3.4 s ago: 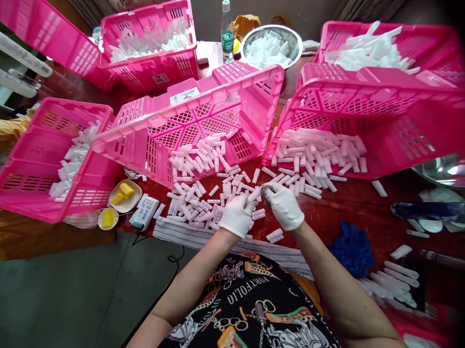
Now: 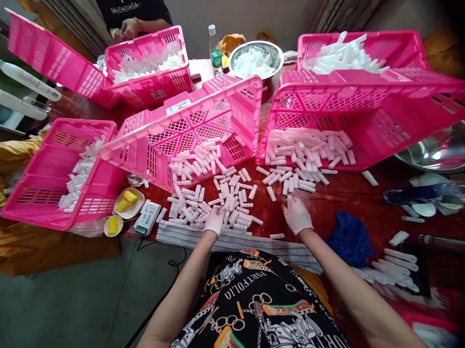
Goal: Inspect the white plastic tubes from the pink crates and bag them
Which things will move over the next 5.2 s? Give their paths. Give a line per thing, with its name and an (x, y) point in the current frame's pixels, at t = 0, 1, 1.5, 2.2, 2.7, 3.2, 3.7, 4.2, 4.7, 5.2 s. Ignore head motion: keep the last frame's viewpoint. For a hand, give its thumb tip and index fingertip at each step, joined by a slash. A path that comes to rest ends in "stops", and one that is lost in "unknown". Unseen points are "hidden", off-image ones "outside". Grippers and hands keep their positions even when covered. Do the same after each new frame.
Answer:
white plastic tube: hidden (256, 205) (256, 203) (264, 212) hidden hidden hidden hidden hidden hidden
white plastic tube: hidden hidden hidden hidden hidden hidden (233, 194) (248, 202) (250, 202) (254, 200)
left hand: (225, 210)/(224, 208) (256, 210)/(258, 218) (258, 210)/(254, 214) (252, 210)/(254, 217) (207, 202)/(209, 196) (228, 189)/(226, 185) (236, 196)/(235, 190) (247, 207)/(248, 204) (250, 207)/(250, 206) (256, 205)/(254, 208)
right hand: (282, 209)/(281, 207) (262, 191)/(259, 189) (263, 192)/(264, 198) (274, 197)/(274, 200) (253, 223)/(254, 223) (258, 206)/(261, 203) (251, 179)/(255, 175) (253, 188)/(255, 192) (263, 184)/(258, 187) (259, 189)/(259, 197)

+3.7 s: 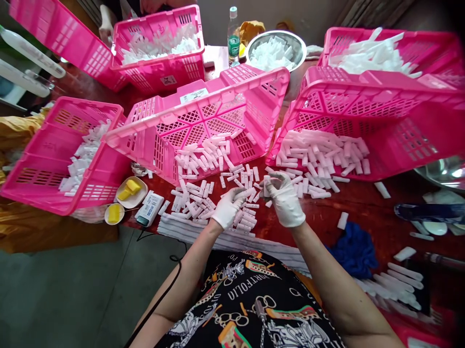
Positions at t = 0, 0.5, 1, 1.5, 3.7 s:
white plastic tube: (243, 194) (260, 205) (261, 204) (266, 204) (254, 198)
left hand: (246, 196)/(245, 190) (259, 210)/(258, 206) (261, 210)/(260, 209) (269, 209)/(265, 211) (254, 204)/(252, 206)
right hand: (266, 181)/(269, 176) (267, 191)/(269, 195) (279, 188)/(272, 190) (274, 192)/(272, 201) (262, 188)/(261, 195)

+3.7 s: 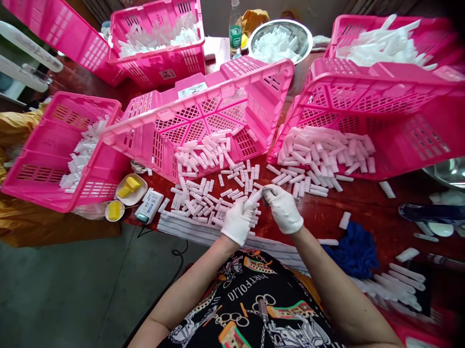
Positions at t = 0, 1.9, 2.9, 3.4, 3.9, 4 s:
white plastic tube: (254, 198) (259, 193) (263, 202) hidden hidden hidden
left hand: (254, 204)/(252, 205) (254, 204)/(252, 206) (255, 203)/(254, 209) (188, 207)/(188, 201) (213, 197)/(207, 190) (222, 197)/(216, 192)
right hand: (263, 188)/(261, 195) (268, 183)/(275, 182) (272, 189)/(272, 191) unknown

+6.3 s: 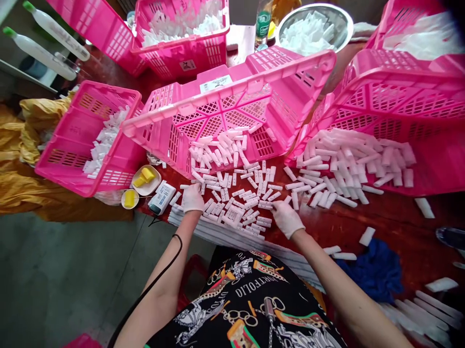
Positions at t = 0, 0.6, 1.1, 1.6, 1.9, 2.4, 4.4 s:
white plastic tube: hidden (234, 193) (261, 205) (274, 203) (275, 209) (274, 208) hidden
left hand: (200, 191)/(201, 185) (241, 194)/(232, 186) (266, 203)/(261, 200) unknown
right hand: (272, 206)/(271, 208) (270, 198)/(269, 191) (273, 194)/(271, 197) (283, 196)/(282, 202) (285, 200)/(280, 203) (283, 200)/(281, 201) (258, 191)/(258, 190)

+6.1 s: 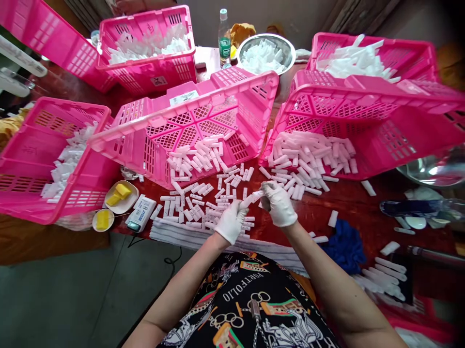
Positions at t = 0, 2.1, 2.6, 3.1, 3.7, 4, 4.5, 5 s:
white plastic tube: hidden hidden (227, 214) (236, 210) (246, 211) (245, 207) (252, 207) (253, 204)
left hand: (248, 208)/(247, 208) (213, 191)/(211, 188) (231, 212)/(230, 212) (241, 213)/(237, 209) (249, 211)/(248, 210) (245, 209)/(244, 206) (253, 213)/(251, 216) (255, 207)/(254, 213)
right hand: (264, 182)/(265, 190) (256, 199)/(252, 200) (267, 210)/(263, 208) (254, 196)/(256, 197) (257, 188)/(262, 185) (255, 198)/(255, 198) (253, 190)/(253, 193) (269, 183)/(261, 185)

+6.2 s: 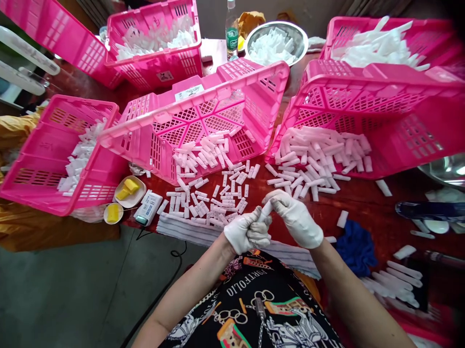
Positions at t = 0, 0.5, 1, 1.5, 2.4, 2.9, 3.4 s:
white plastic tube: (265, 211) (255, 199) hidden hidden hidden hidden hidden
left hand: (264, 208)/(268, 223) (259, 198)/(261, 210) (218, 210)/(218, 204) (200, 208)/(204, 203) (226, 217)/(227, 211) (243, 212)/(243, 205) (251, 211)/(251, 210)
right hand: (272, 199)/(267, 205) (295, 189)/(278, 189) unknown

